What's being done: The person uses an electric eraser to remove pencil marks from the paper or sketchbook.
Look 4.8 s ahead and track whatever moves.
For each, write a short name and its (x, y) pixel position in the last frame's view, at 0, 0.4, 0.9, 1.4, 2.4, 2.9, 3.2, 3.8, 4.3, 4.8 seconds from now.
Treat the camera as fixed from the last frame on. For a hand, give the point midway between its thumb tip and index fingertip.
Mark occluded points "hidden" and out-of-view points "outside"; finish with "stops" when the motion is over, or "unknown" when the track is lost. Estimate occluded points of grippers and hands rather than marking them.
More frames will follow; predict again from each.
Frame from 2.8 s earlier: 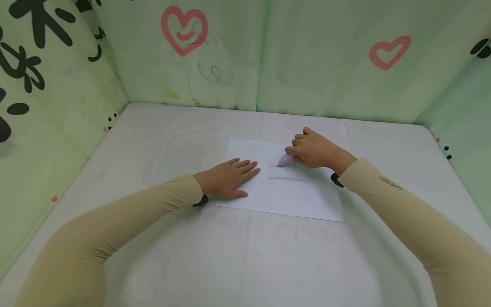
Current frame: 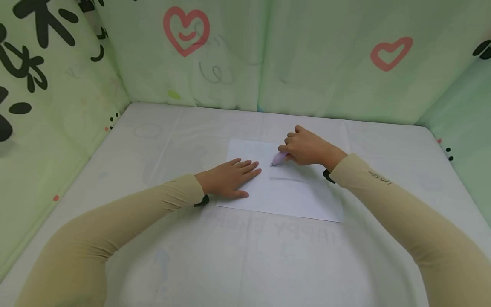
purple electric eraser: (279, 159) (279, 158) (278, 159) (278, 156) (280, 156) (283, 157) (284, 160) (283, 159) (289, 157) (290, 157)
right hand: (292, 157) (292, 156) (291, 157) (291, 156) (294, 155) (298, 156) (299, 158) (298, 157) (303, 156) (305, 156)

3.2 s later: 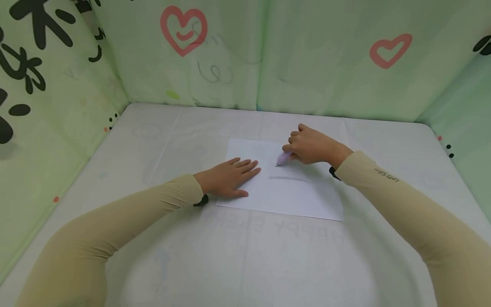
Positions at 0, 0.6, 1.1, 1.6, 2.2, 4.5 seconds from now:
purple electric eraser: (283, 159) (283, 158) (288, 156) (289, 156) (279, 155) (326, 178)
right hand: (298, 156) (298, 156) (303, 155) (304, 154) (293, 153) (340, 175)

